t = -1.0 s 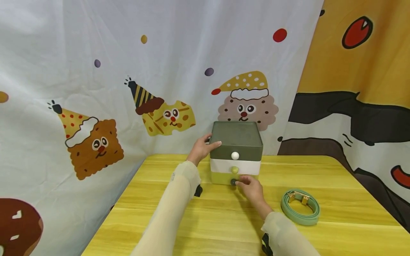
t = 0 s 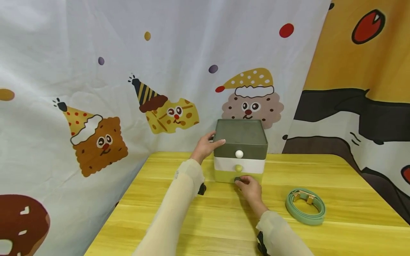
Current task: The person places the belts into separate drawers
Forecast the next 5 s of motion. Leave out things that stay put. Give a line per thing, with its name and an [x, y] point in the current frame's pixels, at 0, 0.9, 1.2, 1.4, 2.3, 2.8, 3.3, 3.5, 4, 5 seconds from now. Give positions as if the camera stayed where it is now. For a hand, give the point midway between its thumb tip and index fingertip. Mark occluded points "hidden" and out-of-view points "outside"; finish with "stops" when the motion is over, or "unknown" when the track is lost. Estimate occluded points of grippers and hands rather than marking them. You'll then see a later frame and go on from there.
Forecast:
yellow-green drawer with dark knob: [233, 176] [233, 180] [233, 181] [234, 182] [235, 186] [236, 187] [236, 189] stops
right hand: [239, 181] [239, 184] [239, 187] [239, 188] [238, 195] [238, 197] [238, 200] [238, 200] [238, 203] [241, 203]

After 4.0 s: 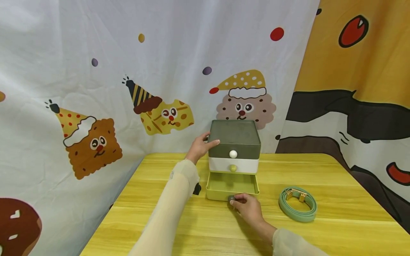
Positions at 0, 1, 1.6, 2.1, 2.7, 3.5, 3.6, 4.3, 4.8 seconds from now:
right hand: [233, 202] [236, 202] [248, 197] [260, 190] [279, 183] [306, 185] [309, 186] [312, 195] [311, 201]

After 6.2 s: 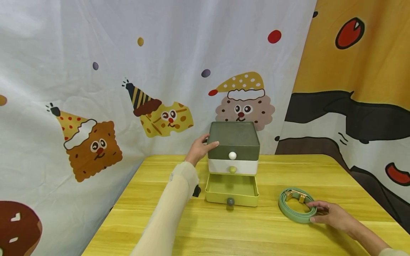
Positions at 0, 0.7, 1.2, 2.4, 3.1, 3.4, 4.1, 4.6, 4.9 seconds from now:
coiled green belt with gold buckle: [297, 205] [294, 200] [289, 198] [279, 183] [267, 185] [261, 185] [248, 188] [242, 187] [239, 187]
right hand: [311, 213] [305, 211] [300, 207] [289, 193] [279, 194] [273, 194] [261, 196] [253, 194] [249, 194]

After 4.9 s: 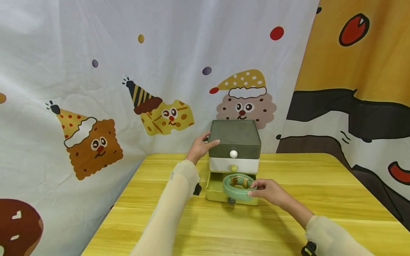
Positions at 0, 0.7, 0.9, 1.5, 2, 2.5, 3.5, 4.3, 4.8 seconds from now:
coiled green belt with gold buckle: [240, 186] [235, 186] [234, 185] [232, 182] stops
right hand: [250, 192] [245, 190] [243, 189] [238, 187] [239, 185] [241, 182] [236, 188] [236, 195] [234, 202]

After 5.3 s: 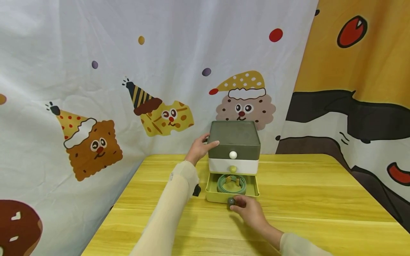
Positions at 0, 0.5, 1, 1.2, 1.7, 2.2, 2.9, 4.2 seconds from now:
yellow-green drawer with dark knob: [229, 196] [229, 195] [229, 193] [228, 193] [228, 189] [228, 185] [228, 181] [227, 177]
right hand: [232, 205] [232, 204] [233, 201] [233, 199] [234, 194] [233, 191] [234, 187] [235, 182]

